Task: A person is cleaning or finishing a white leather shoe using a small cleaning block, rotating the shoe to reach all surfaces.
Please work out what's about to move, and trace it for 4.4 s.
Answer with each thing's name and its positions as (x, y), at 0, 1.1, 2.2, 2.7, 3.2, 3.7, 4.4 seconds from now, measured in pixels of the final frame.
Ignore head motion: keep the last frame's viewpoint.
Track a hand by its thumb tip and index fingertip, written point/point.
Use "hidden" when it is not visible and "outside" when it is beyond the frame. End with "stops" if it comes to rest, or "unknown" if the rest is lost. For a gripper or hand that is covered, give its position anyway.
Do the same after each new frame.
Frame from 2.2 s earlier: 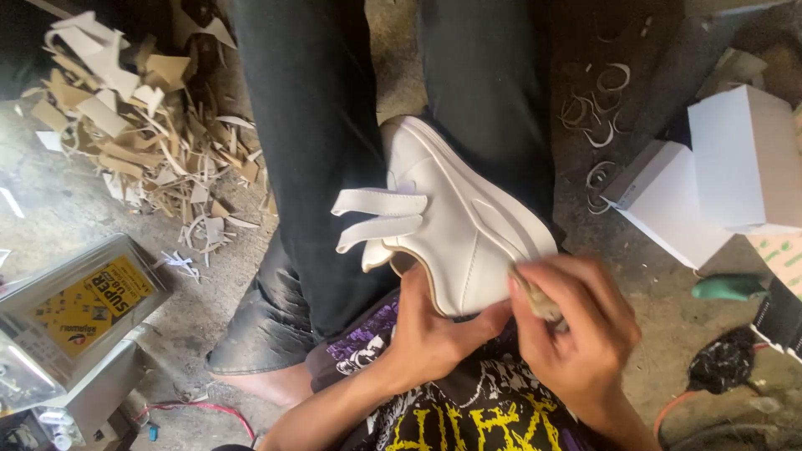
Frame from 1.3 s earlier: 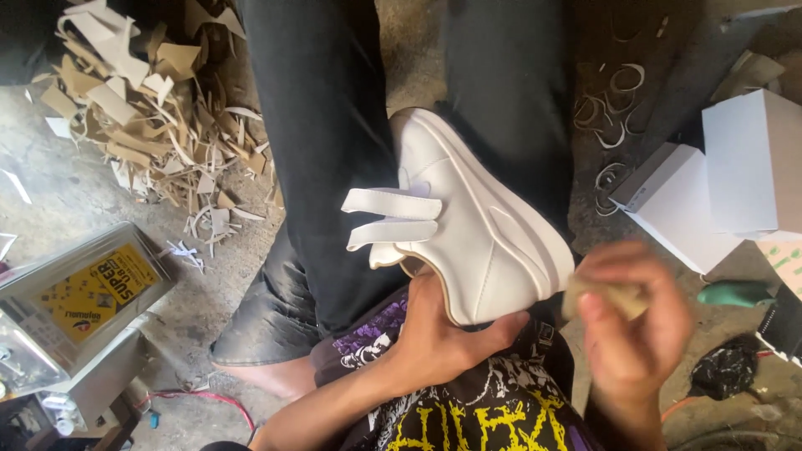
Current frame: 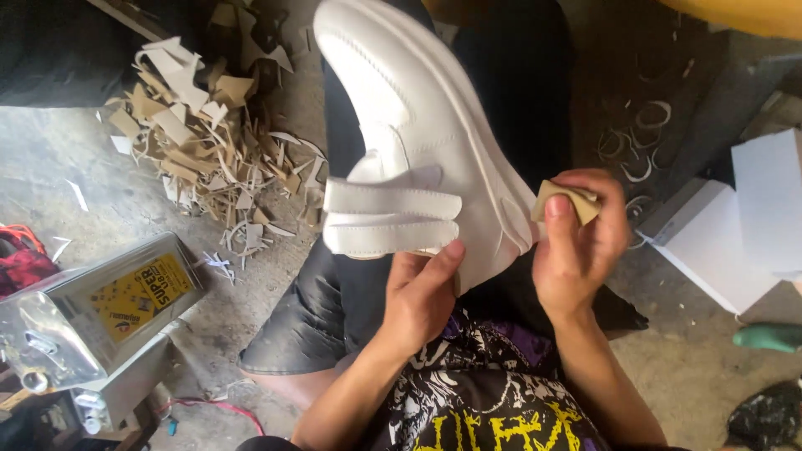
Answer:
white leather shoe with velcro straps: (424, 150) (419, 153) (411, 169) (412, 182) (410, 181) (402, 196) (405, 208)
small tan cleaning block: (566, 203) (493, 270) (498, 259) (548, 270) (519, 255) (523, 256) (516, 273)
left hand: (459, 245)/(461, 203) (452, 238)/(460, 258) (458, 243)/(472, 250) (478, 237)/(490, 255) (501, 262)/(510, 259) (497, 261)/(503, 268) (499, 261)/(492, 291)
right hand: (555, 193)/(558, 186) (492, 258)/(486, 245) (486, 244)/(484, 239) (532, 270)/(535, 253) (500, 237)/(505, 236) (501, 234)/(511, 236) (499, 255)/(499, 254)

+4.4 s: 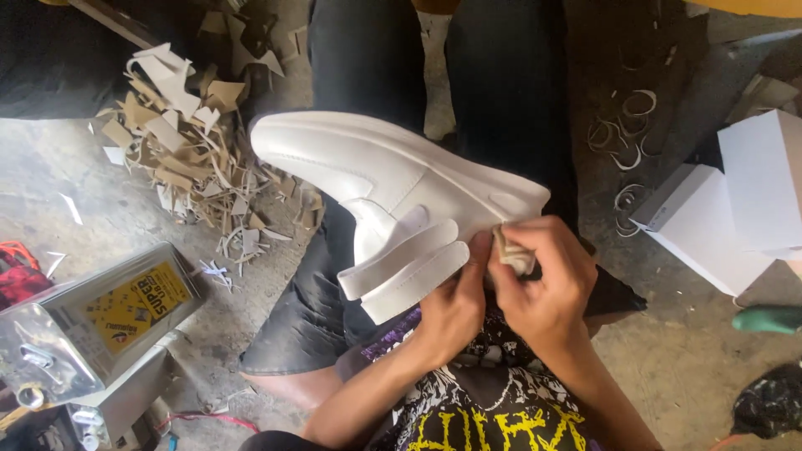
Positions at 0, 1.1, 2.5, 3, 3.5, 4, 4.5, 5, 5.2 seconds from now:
white leather shoe with velcro straps: (401, 194) (395, 187) (405, 192) (403, 193) (393, 185) (389, 179) (399, 187) stops
small tan cleaning block: (514, 252) (551, 225) (519, 242) (515, 240) (578, 206) (508, 229) (513, 233) (517, 228) (515, 242)
left hand: (496, 242)/(491, 272) (481, 228)/(473, 238) (475, 259)/(490, 236) (490, 252)/(497, 236) (470, 263)/(483, 260) (481, 233)/(482, 257) (475, 247)/(478, 224) (477, 261)/(487, 234) (475, 264)/(489, 234)
right hand: (496, 235)/(496, 234) (539, 220)/(536, 212) (496, 218)/(510, 217) (488, 219)/(503, 215) (566, 205)/(574, 193) (485, 221)/(497, 225) (494, 218)/(502, 222) (496, 217)/(499, 219) (497, 228)/(500, 227)

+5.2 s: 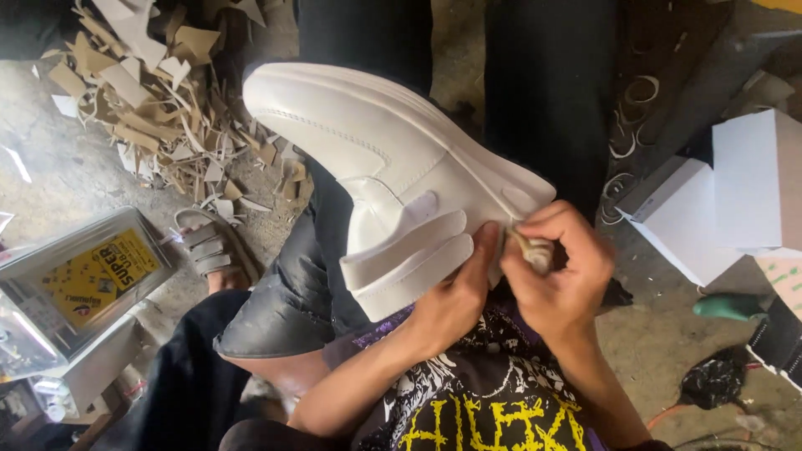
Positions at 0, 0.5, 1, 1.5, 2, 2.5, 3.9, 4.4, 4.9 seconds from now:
white leather shoe with velcro straps: (403, 173) (398, 169) (400, 160) (429, 178) (434, 189) (417, 210) (400, 194) (477, 159) (470, 183)
small tan cleaning block: (533, 251) (525, 275) (520, 264) (641, 299) (598, 306) (549, 334) (494, 233) (507, 217) (549, 162)
left hand: (480, 263)/(498, 233) (477, 260)/(490, 234) (499, 228)/(486, 209) (537, 277)/(528, 267) (509, 300)/(456, 346) (450, 321)/(423, 302) (431, 289)/(439, 260) (466, 243)/(481, 229) (472, 211)/(475, 169)
right hand: (514, 233)/(517, 233) (505, 248)/(513, 250) (510, 244)/(511, 245) (626, 300)/(640, 286) (583, 307)/(594, 287) (522, 327)/(537, 312) (484, 238)/(488, 215) (497, 220)/(511, 195) (532, 165)/(540, 143)

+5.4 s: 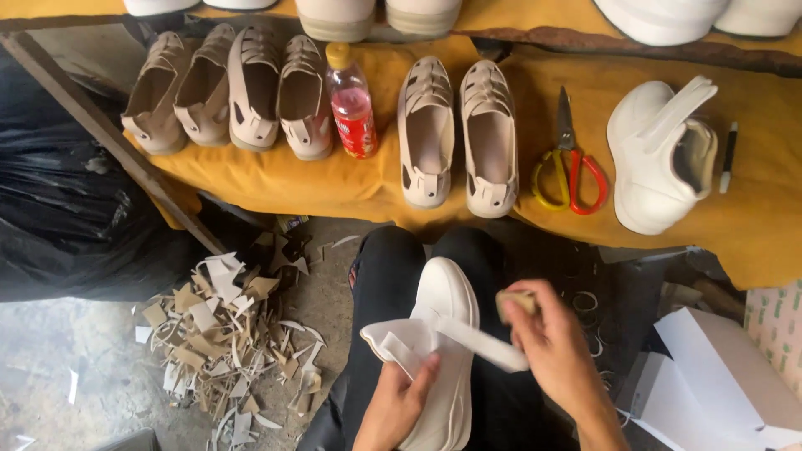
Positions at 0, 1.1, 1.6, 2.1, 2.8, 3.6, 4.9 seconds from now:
white leather shoe with velcro straps: (436, 348) (442, 343) (443, 344) (438, 336) (437, 328) (434, 324) (436, 319)
small tan cleaning block: (515, 304) hidden hidden hidden (470, 339) (452, 322) (439, 344)
left hand: (434, 354)/(440, 350) (450, 368)/(436, 364) (451, 368)/(433, 359) (435, 361)/(431, 343) (431, 357)/(427, 355) (439, 330)/(423, 330) (428, 344)/(423, 331)

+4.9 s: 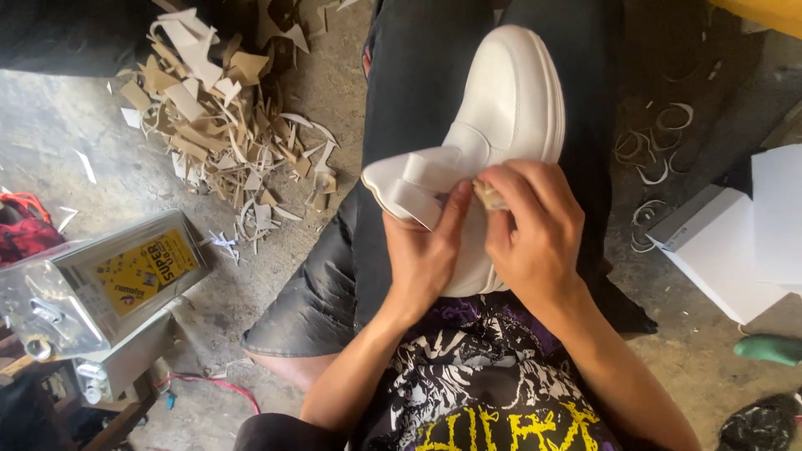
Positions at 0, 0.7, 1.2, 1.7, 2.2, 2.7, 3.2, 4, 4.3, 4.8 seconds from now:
small tan cleaning block: (489, 194) (500, 239) (493, 205) (502, 213) (509, 202) (504, 204) (504, 204) (574, 193) (506, 241) (561, 230)
left hand: (470, 191)/(465, 170) (461, 186)/(454, 170) (458, 190)/(460, 174) (466, 185)/(470, 177) (467, 192)/(470, 178) (466, 191)/(471, 179) (466, 189)/(470, 179) (458, 191)/(465, 180) (456, 189)/(459, 189) (453, 207)/(458, 199)
right hand: (497, 186)/(481, 185) (507, 216)/(492, 216) (480, 195)/(485, 193) (490, 196)/(490, 196) (496, 187)/(497, 187) (491, 191)/(491, 193) (489, 192)/(491, 189) (546, 190)/(554, 183) (502, 228)/(491, 219) (535, 230)/(540, 218)

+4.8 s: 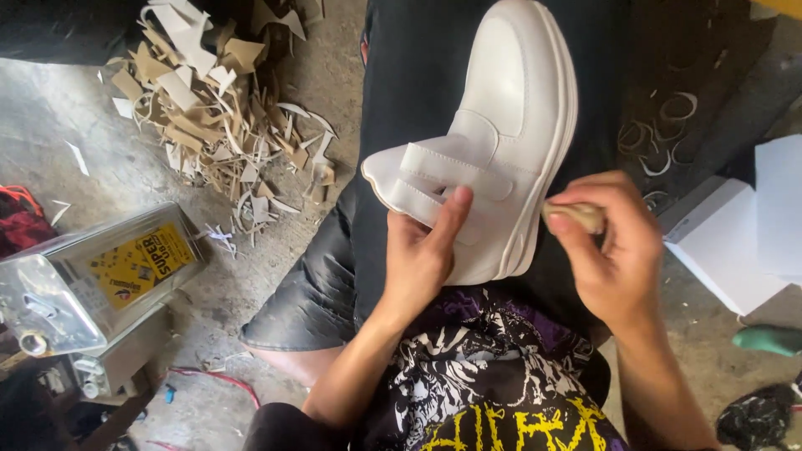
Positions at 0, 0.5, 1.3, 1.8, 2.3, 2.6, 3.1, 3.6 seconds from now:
small tan cleaning block: (573, 217) (529, 256) (536, 249) (607, 287) (570, 240) (553, 230) (547, 236) (521, 235)
left hand: (461, 192)/(466, 184) (425, 227)/(422, 198) (462, 241)/(436, 218) (451, 248)/(405, 251) (433, 205)/(438, 189) (434, 211)/(433, 188) (441, 220)/(430, 189) (441, 208)/(423, 187)
right hand: (545, 216)/(551, 204) (487, 247)/(499, 237) (486, 252)/(500, 253) (542, 305)/(576, 294) (520, 249)/(529, 245) (502, 232)/(510, 226) (497, 224)/(502, 220) (491, 216)/(496, 215)

